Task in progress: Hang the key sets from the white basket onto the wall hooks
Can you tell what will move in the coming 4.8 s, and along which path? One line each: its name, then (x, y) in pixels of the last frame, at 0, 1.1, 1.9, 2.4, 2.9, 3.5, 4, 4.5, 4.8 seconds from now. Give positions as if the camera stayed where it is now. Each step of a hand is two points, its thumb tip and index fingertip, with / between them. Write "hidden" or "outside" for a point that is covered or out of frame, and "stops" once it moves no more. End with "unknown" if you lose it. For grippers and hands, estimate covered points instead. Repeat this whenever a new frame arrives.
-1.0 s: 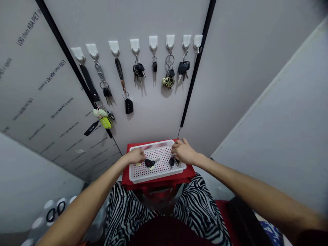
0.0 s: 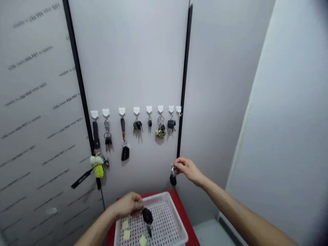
lanyard key set with neon green tag: (97, 163) (97, 163) (97, 163) (97, 163) (92, 156) (83, 144) (87, 137) (109, 171) (145, 219)
key set with silver clip: (108, 135) (108, 135) (108, 135) (108, 135) (106, 128) (104, 117) (102, 114) (119, 152) (146, 209)
black car fob with leather strap: (125, 146) (125, 146) (125, 146) (125, 146) (122, 144) (126, 139) (149, 197) (150, 217) (150, 217)
small black key set with rings: (173, 178) (180, 126) stops
key with black oval fob: (147, 216) hidden (128, 232) (128, 232) (128, 232) (128, 232) (128, 232) (128, 232) hidden
left hand: (146, 207)/(142, 209) (134, 220)/(135, 220) (120, 132)/(102, 109) (114, 136)/(100, 114) unknown
right hand: (174, 164)/(175, 166) (183, 125)/(183, 125) (134, 131)/(148, 107) (122, 133)/(134, 110) (118, 135)/(120, 135) (116, 128)/(119, 132) (140, 192)/(139, 195) (145, 156)/(142, 157) (148, 123)/(150, 120)

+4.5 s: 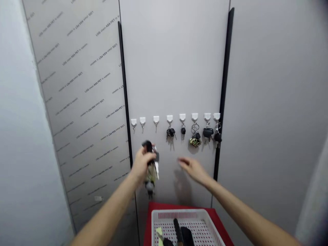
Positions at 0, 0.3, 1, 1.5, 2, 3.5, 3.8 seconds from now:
lanyard key set with neon green tag: (150, 176) (184, 236) (170, 245) stops
key set with silver clip: (155, 159) (182, 224) hidden hidden hidden hidden hidden
bunch of black-headed keys: (171, 133) (171, 133) (171, 131) (171, 125) (167, 124) hidden hidden
single black key on a ring: (183, 131) (183, 131) (192, 195) hidden hidden hidden hidden
key set with yellow wheel charm: (195, 139) (195, 139) (195, 139) (196, 138) (201, 130) outside outside
small black key set with rings: (218, 137) (218, 137) (218, 137) (218, 137) (218, 137) hidden (213, 209)
left hand: (155, 156)/(154, 147) (176, 238)/(181, 222) (175, 134)/(168, 129) (173, 124)/(172, 125) (172, 122)/(171, 124) (217, 128)/(219, 124) (195, 215)/(194, 211)
right hand: (181, 167)/(177, 167) (183, 132)/(184, 129) (197, 195)/(199, 201) (197, 134)/(199, 126) (199, 121)/(194, 120) (219, 127)/(212, 124) (216, 204)/(211, 203)

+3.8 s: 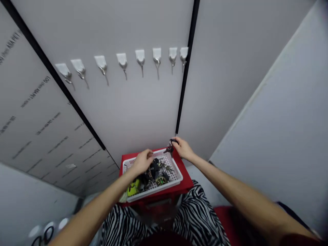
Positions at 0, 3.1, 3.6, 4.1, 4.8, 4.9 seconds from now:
keys with wide black fob: hidden (194, 185) (196, 158) hidden hidden hidden
right hand: (172, 143)/(169, 143) (193, 185)/(192, 187) (202, 158)/(201, 158) (166, 160)/(162, 159) (139, 122)/(141, 142) (134, 103)/(134, 128)

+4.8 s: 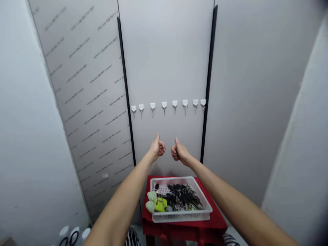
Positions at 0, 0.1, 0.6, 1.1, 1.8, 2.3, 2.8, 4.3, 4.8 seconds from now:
lanyard key set with neon green tag: (158, 203) (158, 203) (158, 203) (158, 205) (152, 179) (159, 169) (145, 177) (153, 173) (150, 164)
left hand: (158, 137)/(163, 149) (157, 125)/(163, 138) (156, 127)/(161, 142) (157, 199)/(155, 194) (151, 171)/(152, 171) (161, 166)/(154, 155) (151, 155)/(152, 142) unknown
right hand: (176, 140)/(176, 154) (176, 128)/(174, 142) (170, 128)/(169, 143) (157, 193)/(161, 197) (158, 172)/(159, 174) (162, 171)/(160, 168) (152, 160)/(153, 155) (144, 146)/(144, 144) (144, 135)/(145, 138)

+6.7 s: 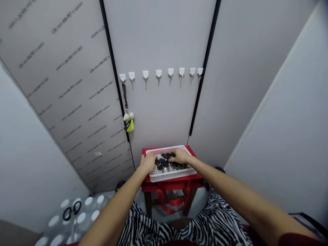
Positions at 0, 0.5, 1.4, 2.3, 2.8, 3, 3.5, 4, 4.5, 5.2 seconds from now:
key set with silver clip: hidden hidden hidden hidden hidden hidden hidden hidden (159, 147) (152, 142)
black car fob with leather strap: hidden hidden (160, 161) (137, 103) (137, 102) (138, 105) (136, 108) stops
left hand: (155, 164)/(159, 159) (153, 160)/(157, 156) (156, 162)/(160, 163) (137, 103)/(140, 106) (136, 102)/(139, 102) (138, 107)/(141, 105) (150, 150)/(152, 144) (153, 164)/(156, 165) (166, 151)/(165, 146) (152, 137)/(155, 142)
right hand: (170, 161)/(168, 158) (171, 160)/(168, 154) (162, 158)/(164, 159) (134, 86)/(132, 90) (132, 85)/(130, 89) (134, 88)/(133, 93) (158, 150)/(157, 151) (166, 158)/(162, 158) (162, 142)/(163, 143) (160, 147)/(154, 145)

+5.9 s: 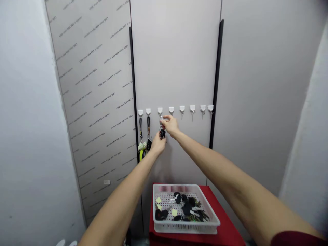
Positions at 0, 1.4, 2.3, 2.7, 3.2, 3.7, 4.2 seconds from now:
key set with yellow wheel charm: hidden hidden hidden hidden (192, 213) (181, 198) (185, 191)
left hand: (165, 139)/(163, 131) (172, 206)/(173, 200) (174, 178)/(174, 186) (172, 197)/(171, 192) (170, 201)/(173, 199) (180, 194)/(181, 188) (187, 184)/(188, 179)
right hand: (160, 120)/(161, 118) (179, 191)/(178, 193) (183, 178)/(183, 181) (195, 209)/(189, 201) (189, 189)/(189, 190) (182, 178)/(180, 175) (185, 174)/(182, 168)

